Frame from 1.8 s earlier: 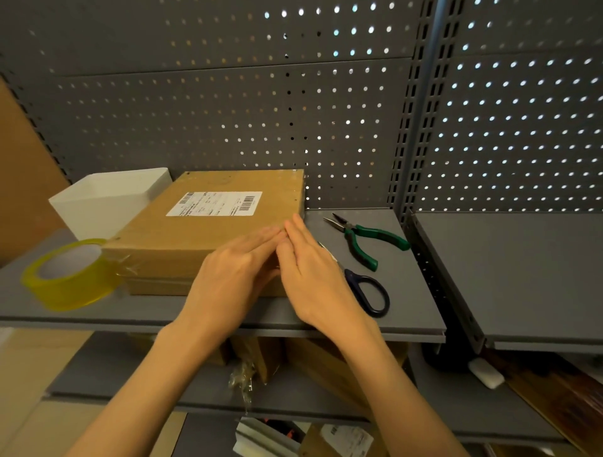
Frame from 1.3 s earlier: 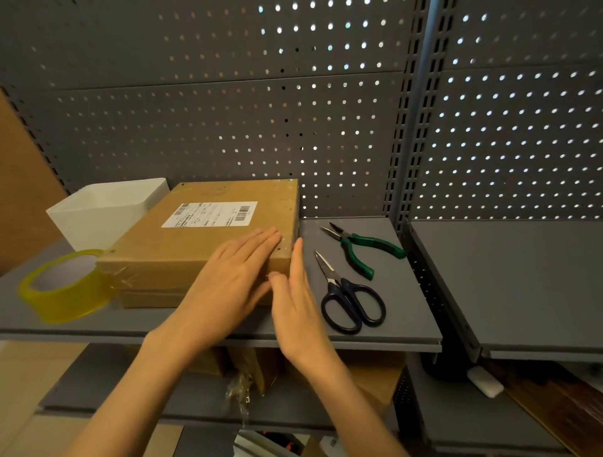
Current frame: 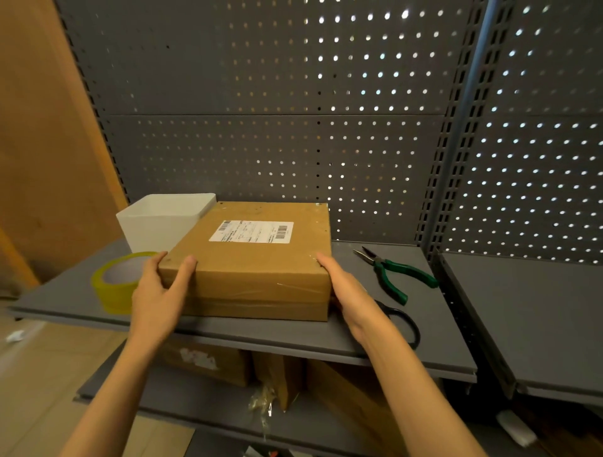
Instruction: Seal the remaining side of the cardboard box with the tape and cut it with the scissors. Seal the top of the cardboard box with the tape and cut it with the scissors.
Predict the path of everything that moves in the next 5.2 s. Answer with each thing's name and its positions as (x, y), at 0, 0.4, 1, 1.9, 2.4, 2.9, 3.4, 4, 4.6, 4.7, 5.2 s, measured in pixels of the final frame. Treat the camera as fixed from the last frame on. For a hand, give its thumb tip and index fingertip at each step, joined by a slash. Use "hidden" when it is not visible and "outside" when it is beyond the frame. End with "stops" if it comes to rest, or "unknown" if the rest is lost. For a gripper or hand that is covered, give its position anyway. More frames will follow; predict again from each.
cardboard box with white label: (251, 254) (255, 211) (282, 159) (268, 222) (252, 249) (252, 257) (229, 266) stops
yellow tape roll: (122, 282) (122, 282) (122, 282) (122, 282) (122, 282) (122, 282) (137, 279) (130, 208) (185, 269) (183, 270) (177, 292)
left hand: (192, 254)/(167, 247) (177, 232)/(150, 215) (279, 258)/(221, 216) (187, 256)/(205, 254) (189, 245)/(207, 250) (190, 242)/(208, 248) (152, 297)/(151, 274) (140, 195)/(139, 199) (190, 267)/(209, 242) (190, 270)/(210, 244) (187, 282)/(215, 258)
right hand: (313, 250)/(305, 263) (316, 264)/(344, 232) (316, 257)/(351, 224) (341, 264)/(353, 251) (331, 263)/(350, 256) (329, 258)/(350, 257) (289, 255)/(302, 242) (223, 228)/(219, 223) (206, 252)/(217, 215) (209, 251)/(215, 219) (206, 259)/(209, 247)

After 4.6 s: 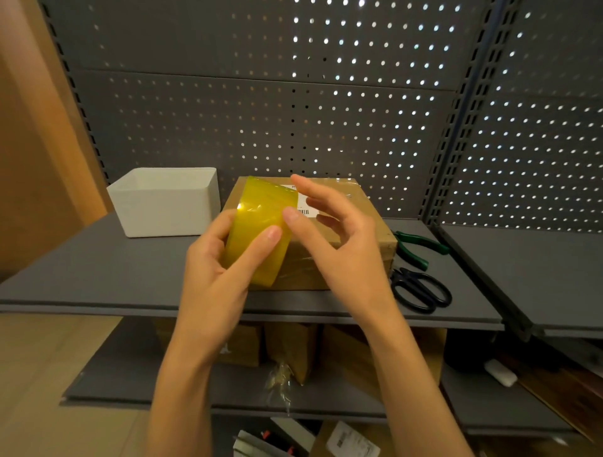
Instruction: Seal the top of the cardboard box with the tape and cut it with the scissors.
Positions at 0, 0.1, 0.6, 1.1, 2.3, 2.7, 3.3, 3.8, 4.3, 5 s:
yellow tape roll: (260, 232) (261, 232) (268, 254) (282, 267) (333, 297) (302, 302) (310, 298) (306, 301) (300, 302) (309, 317)
left hand: (274, 228)/(277, 204) (275, 231)/(280, 206) (289, 240)/(295, 218) (305, 255)/(309, 236) (356, 295)/(353, 269) (323, 253)/(324, 270) (326, 270)/(322, 264) (317, 271)/(318, 266) (312, 265)/(317, 263) (309, 270)/(311, 277)
right hand: (284, 212)/(288, 174) (288, 211)/(292, 177) (290, 219)/(290, 207) (318, 218)/(306, 211) (344, 237)/(341, 243) (303, 198)/(306, 201) (288, 211)/(293, 216) (312, 202)/(315, 204) (304, 230)/(286, 220) (297, 238)/(282, 221)

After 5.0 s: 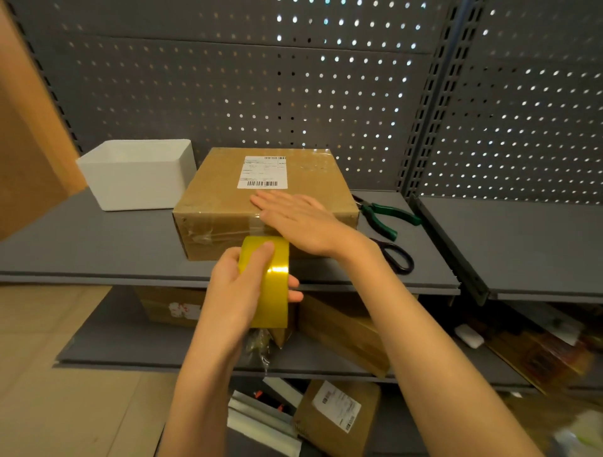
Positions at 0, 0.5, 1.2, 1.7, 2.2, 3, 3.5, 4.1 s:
yellow tape roll: (264, 282) (261, 282) (261, 288) (256, 299) (261, 302) (259, 299) stops
left hand: (266, 239)/(271, 246) (257, 221)/(252, 226) (269, 226)/(248, 233) (252, 231)/(242, 233) (255, 238)/(250, 236) (271, 231)/(269, 241) (255, 226)/(262, 234) (259, 226)/(258, 228)
right hand: (261, 209)/(250, 192) (260, 213)/(250, 191) (264, 208)/(250, 193) (261, 206)/(250, 191) (262, 207)/(250, 191) (259, 208)/(251, 190) (278, 189)/(274, 162) (373, 253)/(385, 250)

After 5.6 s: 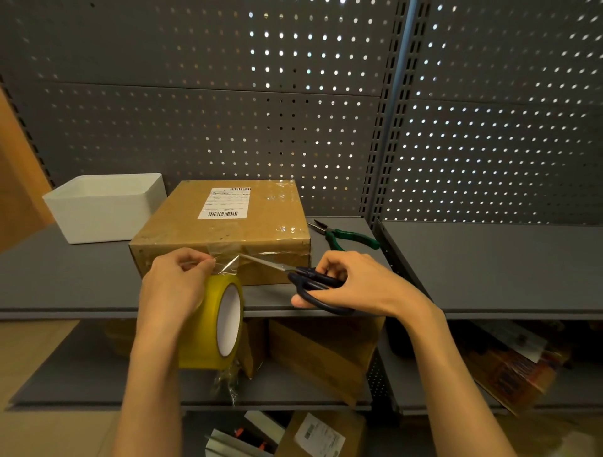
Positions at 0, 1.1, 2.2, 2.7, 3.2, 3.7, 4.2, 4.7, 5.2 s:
yellow tape roll: (211, 321) (207, 325) (169, 308) (70, 251) (84, 248) (97, 264) (85, 262) stops
dark blue-handled scissors: (303, 279) (269, 282) (257, 281) (231, 260) (235, 257) (292, 210) (337, 256) (323, 273) (328, 270)
left hand: (211, 252)/(215, 256) (197, 260)/(195, 286) (174, 259)/(176, 275) (77, 237)/(66, 239) (88, 255)/(83, 244) (97, 266)/(101, 245) (148, 230)/(156, 217) (187, 237)/(200, 229) (208, 244)/(218, 218)
right hand: (293, 298)/(314, 283) (263, 296)/(279, 294) (249, 298)/(266, 294) (222, 279)/(240, 272) (226, 273)/(243, 266) (287, 220)/(298, 225) (340, 260)/(349, 257) (333, 246)/(335, 238) (204, 243)/(215, 215)

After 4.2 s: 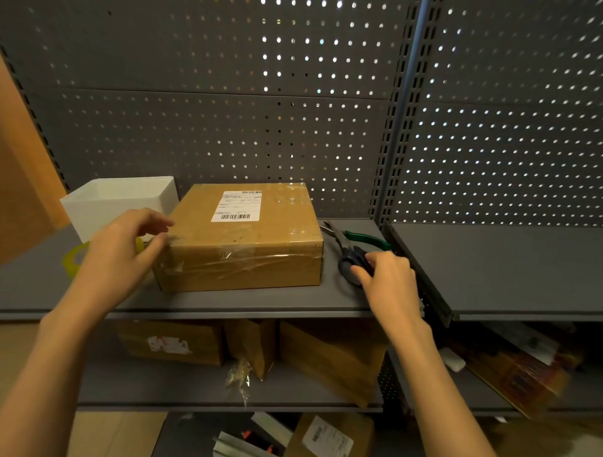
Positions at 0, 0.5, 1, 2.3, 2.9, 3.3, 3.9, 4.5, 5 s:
cardboard box with white label: (238, 234) (238, 234) (238, 234) (238, 234) (238, 234) (238, 234) (238, 233) (230, 199) (231, 224)
dark blue-handled scissors: (351, 257) (339, 274) (349, 274) stops
left hand: (166, 232)/(174, 219) (204, 239)/(216, 231) (224, 246)/(234, 220) (233, 254)/(229, 234) (236, 263)/(230, 234) (241, 249)/(227, 235) (191, 231)/(180, 228) (164, 241)/(161, 209) (167, 236)/(162, 211)
right hand: (353, 262)/(362, 259) (347, 248)/(347, 240) (221, 245)/(231, 217) (245, 252)/(249, 230) (238, 261)/(248, 229) (239, 248)/(245, 224) (296, 224)/(300, 220) (291, 225)/(316, 199) (297, 235)/(315, 221)

